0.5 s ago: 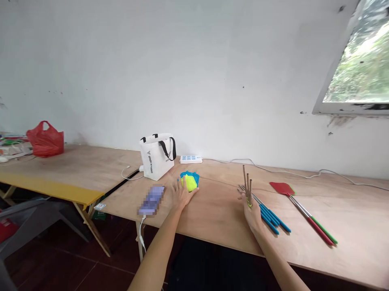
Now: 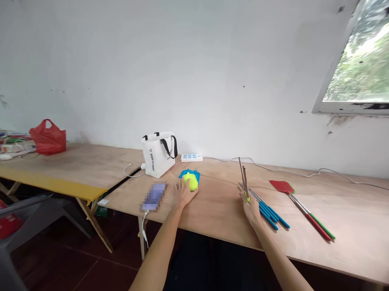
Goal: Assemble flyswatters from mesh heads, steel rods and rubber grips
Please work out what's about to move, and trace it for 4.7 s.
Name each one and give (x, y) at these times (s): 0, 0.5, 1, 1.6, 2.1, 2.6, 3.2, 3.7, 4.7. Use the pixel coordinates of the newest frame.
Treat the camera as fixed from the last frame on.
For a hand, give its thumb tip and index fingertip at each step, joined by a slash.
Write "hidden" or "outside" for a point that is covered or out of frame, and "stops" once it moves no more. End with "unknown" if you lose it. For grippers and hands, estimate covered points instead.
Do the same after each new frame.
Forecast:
stack of yellow mesh swatter heads: (191, 182) (190, 179) (188, 184) (188, 181) (188, 180) (189, 177) (187, 179) (187, 178) (180, 191)
bunch of steel rods with yellow grips: (246, 188) (241, 178) (236, 173) (234, 166) (229, 167) (230, 165) (232, 164) (231, 162) (230, 168)
left hand: (196, 189)/(189, 179) (199, 182)/(186, 171) (199, 177)/(185, 170) (198, 175)/(188, 169) (197, 174)/(190, 168) (197, 172)/(195, 168) (194, 174)/(186, 166) (196, 171)/(187, 165) (192, 178)/(185, 174)
right hand: (242, 192)/(239, 194) (236, 183)/(234, 186) (232, 176)/(230, 179) (228, 171)/(226, 174) (226, 171)/(225, 172) (226, 169)/(226, 170) (226, 169)/(226, 171) (225, 170)/(223, 172) (225, 174)/(224, 175)

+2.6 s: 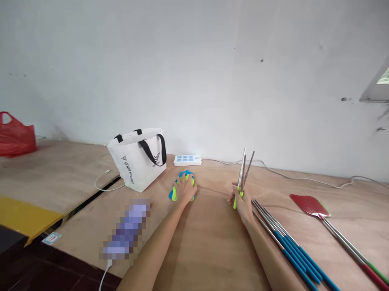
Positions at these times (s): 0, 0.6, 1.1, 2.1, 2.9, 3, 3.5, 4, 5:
stack of yellow mesh swatter heads: (184, 189) (180, 191) (181, 190) (169, 212) (173, 206) (172, 207) (172, 204) (175, 200) (181, 191)
bunch of steel rods with yellow grips: (241, 184) (244, 181) (241, 177) (242, 188) (242, 186) (242, 191) (308, 227) (311, 237) (324, 243)
stack of blue mesh swatter heads: (184, 183) (183, 182) (184, 182) (178, 192) (180, 188) (180, 189) (181, 189) (184, 187) (183, 196)
left hand: (194, 182)/(191, 176) (189, 185)/(179, 173) (193, 180)/(181, 172) (186, 192)/(177, 186) (191, 187)/(181, 184) stops
right hand: (235, 185)/(232, 182) (235, 185)/(233, 184) (233, 184)/(228, 185) (233, 193)/(230, 191) (233, 190)/(231, 186) (233, 192)/(230, 187) (301, 229)/(308, 244) (311, 236)/(307, 232) (187, 215)/(185, 213)

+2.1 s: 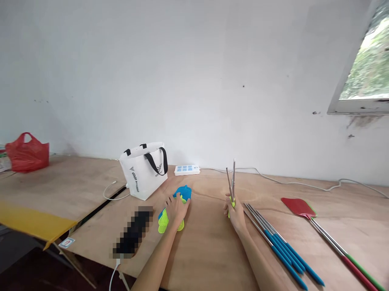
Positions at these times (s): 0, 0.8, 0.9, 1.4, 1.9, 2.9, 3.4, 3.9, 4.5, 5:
stack of yellow mesh swatter heads: (171, 218) (174, 213) (173, 213) (174, 211) (176, 207) (181, 199) (178, 196) (174, 192) (169, 184) (167, 182)
bunch of steel rods with yellow grips: (232, 192) (232, 190) (232, 193) (290, 224) (298, 236) stops
stack of blue mesh swatter heads: (179, 200) (180, 197) (181, 198) (181, 197) (184, 196) (183, 204) (183, 212) (179, 204) (178, 207) (181, 202)
right hand: (227, 197)/(225, 196) (226, 194)/(226, 192) (226, 196)/(225, 193) (286, 226)/(294, 241) (299, 235)/(297, 233) (187, 219)/(185, 218) (193, 249)/(192, 249) (178, 221)/(181, 208) (165, 215)/(173, 198) (174, 205)/(179, 192)

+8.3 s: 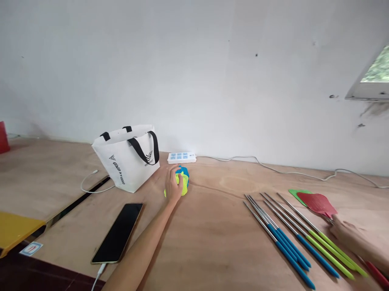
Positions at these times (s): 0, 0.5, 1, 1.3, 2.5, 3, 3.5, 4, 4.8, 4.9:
bunch of steel rods with yellow grips: (312, 234) (312, 234) (312, 234) (312, 234) (312, 234) (312, 234) (312, 234) (306, 231) (303, 242) (300, 240)
red and green mesh swatter heads: hidden (257, 177) (218, 215) (217, 217) (181, 191) (181, 193) (176, 192) stops
steel rods with red and green grips: hidden (323, 214) (270, 219) (271, 219) hidden (344, 260) (302, 222) (306, 218) (296, 224) (297, 226)
left hand: (179, 173)/(181, 168) (198, 176)/(205, 174) (213, 202)/(236, 202) (215, 204)/(233, 198) (188, 200)/(186, 181) (191, 196)/(187, 181) (274, 261)/(270, 235) (279, 243)/(272, 232) (280, 241)/(270, 221) (279, 239)/(269, 221)

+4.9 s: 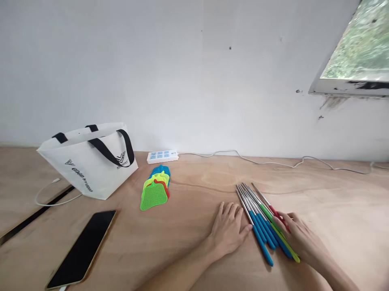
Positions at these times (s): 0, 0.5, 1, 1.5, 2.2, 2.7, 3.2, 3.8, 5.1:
bunch of steel rods with yellow grips: (272, 225) (249, 225) (216, 204) (222, 200) (219, 198) stops
bunch of steel rods with blue grips: (257, 220) (237, 215) (208, 200) (209, 199) (209, 200) (207, 200) stops
steel rods with red and green grips: (269, 213) (245, 204) (214, 190) (230, 197) (229, 197) (225, 197) (224, 196) (224, 196) (225, 199)
left hand: (253, 227)/(246, 211) (234, 211)/(232, 203) (207, 194)/(208, 187) (210, 187)/(206, 181) (211, 185)/(208, 179) (209, 190)/(209, 184) (211, 226)/(212, 197) (212, 224)/(213, 197) (209, 221)/(206, 194)
right hand: (273, 217)/(270, 213) (247, 213)/(243, 199) (212, 191)/(207, 186) (232, 201)/(228, 192) (219, 224)/(215, 196) (221, 224)/(215, 196) (219, 216)/(211, 197) (215, 221)/(210, 201) (225, 223)/(219, 194)

